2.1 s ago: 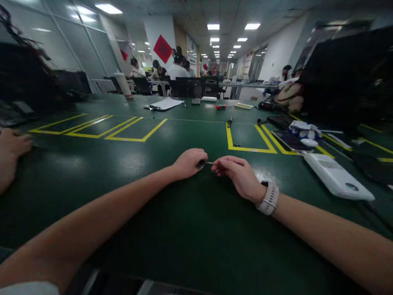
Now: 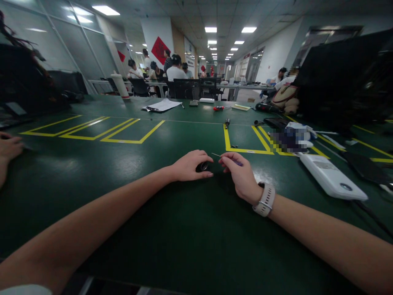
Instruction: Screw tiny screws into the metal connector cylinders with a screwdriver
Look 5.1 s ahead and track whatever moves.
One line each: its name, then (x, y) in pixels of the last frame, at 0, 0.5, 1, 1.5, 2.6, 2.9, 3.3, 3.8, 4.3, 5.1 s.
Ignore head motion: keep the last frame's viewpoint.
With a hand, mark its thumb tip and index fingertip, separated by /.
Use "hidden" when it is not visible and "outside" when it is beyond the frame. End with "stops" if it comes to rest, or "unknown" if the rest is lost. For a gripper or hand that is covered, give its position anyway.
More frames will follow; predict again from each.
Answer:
purple-handled screwdriver: (230, 160) (226, 159) (242, 138) hidden (229, 123) (212, 152) (224, 150) (213, 168) (216, 162) (214, 166)
metal connector cylinder: (203, 166) (208, 168) (234, 161) (248, 161) (241, 160) stops
metal connector cylinder: (256, 123) (256, 123) (256, 123) (256, 123) (223, 131) (199, 160) (191, 156) (189, 163) stops
left hand: (213, 177)/(213, 164) (215, 173)/(213, 170) (237, 163)/(235, 163) (257, 168)/(248, 163) (219, 155)/(218, 143) (202, 169)/(208, 153) (197, 165)/(194, 153) (199, 166)/(192, 166) (197, 164)/(191, 166) (196, 163)/(191, 166)
right hand: (222, 158)/(220, 158) (218, 158)/(215, 157) (234, 137)/(233, 137) (254, 113)/(256, 110) (221, 129)/(223, 124) (201, 159)/(205, 152) (220, 145)/(213, 152) (204, 168)/(202, 171) (208, 161)/(207, 165) (205, 165)/(204, 169)

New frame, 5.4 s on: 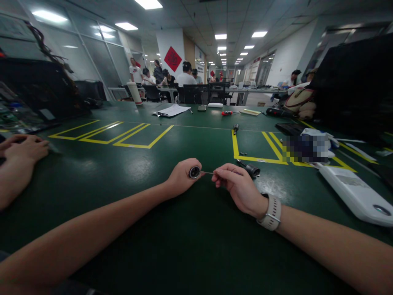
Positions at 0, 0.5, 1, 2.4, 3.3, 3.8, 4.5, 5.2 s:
left hand: (204, 173)/(197, 176) (202, 173)/(198, 176) (203, 175)/(199, 177) (197, 174)/(197, 176) stops
right hand: (215, 170)/(216, 175) (212, 175)/(212, 181) (214, 173)/(215, 177) (211, 175)/(211, 178) (216, 169)/(215, 175) (213, 172)/(213, 177) (210, 176)/(211, 181) (216, 169)/(217, 173)

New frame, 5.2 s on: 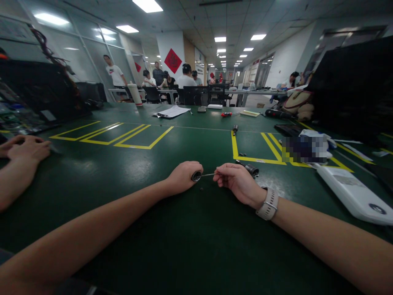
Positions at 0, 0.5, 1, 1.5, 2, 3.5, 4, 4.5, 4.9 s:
purple-handled screwdriver: (222, 174) (223, 174) (220, 175) (221, 178) (223, 173) (216, 174) (203, 227) (240, 205) (248, 204)
metal connector cylinder: (196, 176) (196, 176) (196, 174) (197, 176) (196, 174) (194, 165) (178, 147) (186, 167) (198, 180)
left hand: (197, 176)/(199, 179) (196, 177)/(198, 180) (197, 174)/(198, 176) (197, 176)/(198, 178) (196, 175)/(198, 178) (200, 168)/(196, 165) (191, 147)/(183, 149) (201, 162)/(200, 168) (204, 184)/(206, 173)
right hand: (216, 169)/(217, 173) (219, 169)/(221, 174) (212, 174)/(211, 178) (211, 176)/(212, 181) (216, 170)/(216, 176) (210, 176)/(206, 171) (207, 241)/(192, 232) (234, 210)/(223, 199) (239, 196)/(234, 209)

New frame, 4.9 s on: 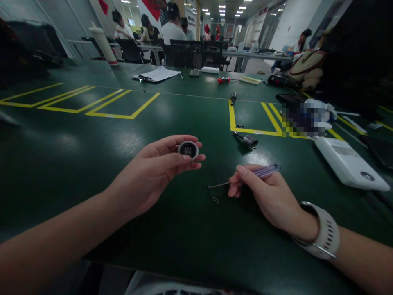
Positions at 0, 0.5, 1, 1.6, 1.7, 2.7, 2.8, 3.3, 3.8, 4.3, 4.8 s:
purple-handled screwdriver: (247, 176) (241, 199) (240, 220) (239, 224) (237, 224) (251, 183) (251, 183) (257, 224) (249, 224) (244, 231) (241, 235)
metal connector cylinder: (188, 151) (196, 161) (203, 170) (203, 175) (203, 176) (207, 158) (208, 158) (206, 167) (210, 174) (209, 177) (208, 178)
tiny ring-shaped fastener: (209, 187) (213, 186) (204, 175) hidden hidden hidden hidden hidden hidden hidden hidden
tiny ring-shaped fastener: (217, 201) (217, 201) (217, 201) (217, 201) (217, 201) (217, 201) (218, 201) (221, 183) (213, 176) hidden hidden
left hand: (196, 156)/(199, 142) (201, 169)/(206, 153) (206, 177)/(212, 161) (210, 175)/(215, 170) (210, 175)/(215, 171) (214, 164)/(208, 150) (213, 162)/(209, 150) (211, 168)/(212, 155) (214, 178)/(217, 163) (216, 179)/(218, 166) (215, 177)/(219, 167)
right hand: (237, 168)/(230, 181) (224, 192)/(225, 204) (226, 218)/(217, 213) (220, 219)/(214, 216) (220, 219)/(214, 216) (238, 171)/(237, 191) (236, 175)/(236, 194) (239, 213)/(236, 222) (232, 218)/(228, 217) (225, 219)/(224, 221) (223, 223)/(223, 225)

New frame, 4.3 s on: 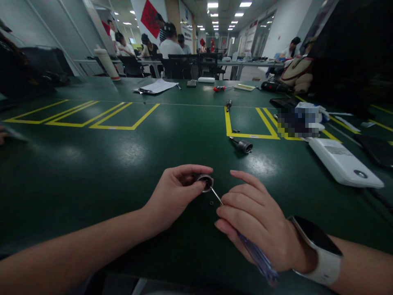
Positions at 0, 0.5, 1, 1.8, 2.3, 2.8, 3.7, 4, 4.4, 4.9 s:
purple-handled screwdriver: (238, 231) (235, 236) (248, 186) (252, 228) (241, 223) (238, 226) (223, 138) (217, 151) (213, 155) (214, 152)
metal connector cylinder: (205, 182) (204, 183) (199, 166) (204, 173) (208, 182) (205, 182) (187, 140) (187, 143) (189, 144) (186, 141)
tiny ring-shaped fastener: (211, 202) (211, 202) (211, 202) (212, 184) hidden hidden hidden hidden hidden hidden
left hand: (211, 183)/(213, 171) (211, 182)/(215, 172) (206, 172)/(201, 155) (209, 176)/(209, 162) (211, 183)/(215, 170) (209, 180)/(215, 173) (194, 141)/(188, 137) (197, 145)/(191, 145) (199, 144)/(192, 147) (198, 141)/(190, 145)
right hand: (219, 221)/(219, 223) (217, 225)/(219, 227) (236, 179)/(235, 194) (234, 218)/(227, 224) (223, 217)/(222, 216) (219, 217)/(219, 218) (211, 137)/(210, 145) (208, 149)/(202, 151) (202, 155)/(200, 155) (205, 150)/(202, 151)

